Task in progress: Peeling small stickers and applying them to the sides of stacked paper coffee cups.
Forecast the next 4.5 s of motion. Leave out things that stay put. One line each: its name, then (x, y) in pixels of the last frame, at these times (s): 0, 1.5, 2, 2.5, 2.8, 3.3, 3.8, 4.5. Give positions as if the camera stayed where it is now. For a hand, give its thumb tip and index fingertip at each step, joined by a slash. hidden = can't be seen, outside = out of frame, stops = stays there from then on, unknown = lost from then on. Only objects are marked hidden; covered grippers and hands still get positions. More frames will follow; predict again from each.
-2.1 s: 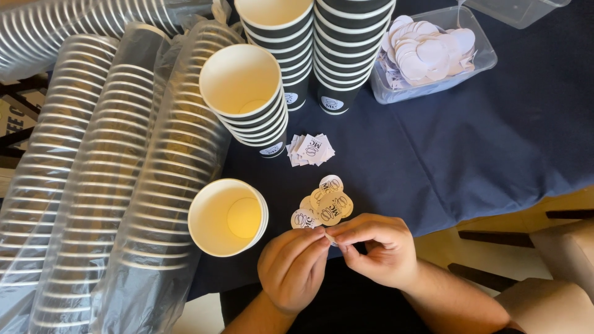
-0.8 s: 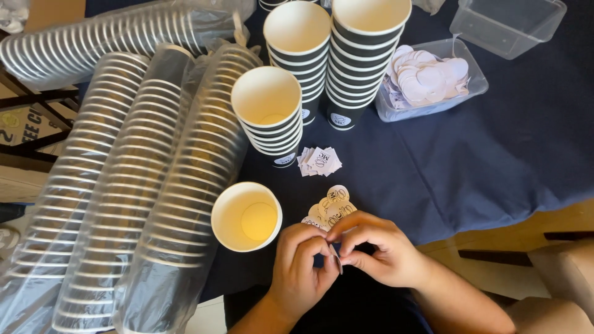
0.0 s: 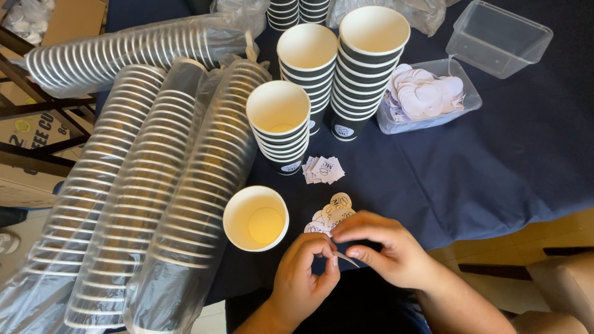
round white MC logo sticker: (345, 258) (310, 231) (312, 231) (311, 231) (298, 251) (314, 269) (308, 263) (297, 258)
black paper coffee cup: (258, 220) (258, 220) (258, 220) (258, 220) (258, 220) (280, 248) (280, 255) (286, 246)
short stack of black paper cups: (255, 218) (255, 218) (255, 218) (255, 218) (255, 218) (258, 207) (274, 205) (272, 203)
left hand: (332, 255)/(330, 255) (231, 304)/(228, 322) unknown
right hand: (350, 252)/(335, 240) (342, 234)/(337, 231) (342, 232)/(338, 229) (336, 239)/(332, 235) (309, 254)/(305, 245) (325, 261)/(319, 261) (320, 260)/(316, 243) (309, 257)/(310, 250)

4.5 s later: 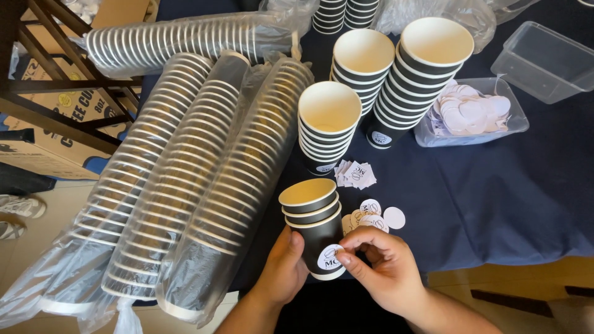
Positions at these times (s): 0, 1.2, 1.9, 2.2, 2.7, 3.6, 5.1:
black paper coffee cup: (319, 244) (324, 258) (320, 244) (322, 243) (332, 249) (336, 122) (333, 105)
short stack of black paper cups: (309, 199) (313, 215) (301, 203) (305, 204) (294, 224) (285, 230) (308, 204)
left hand: (296, 235)/(319, 208) (317, 266)/(325, 230) (309, 255)/(309, 213) (312, 253)/(310, 212) (326, 274)/(321, 225) (317, 247)/(270, 203) (325, 268)/(302, 254)
right hand: (342, 257)/(343, 250) (339, 258)/(358, 263) unknown

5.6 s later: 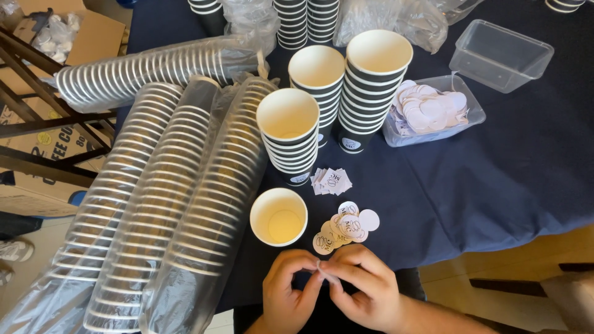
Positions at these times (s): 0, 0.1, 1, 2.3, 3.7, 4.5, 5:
left hand: (322, 269)/(317, 267) (321, 268)/(316, 267) (314, 264)/(315, 261) (321, 273)/(322, 274) (324, 277)/(326, 280) (322, 281)/(324, 282) (321, 280)/(322, 284)
right hand: (332, 276)/(326, 264) (330, 277)/(322, 267) (327, 278)/(321, 263) (333, 269)/(324, 249) (330, 275)/(325, 256) stops

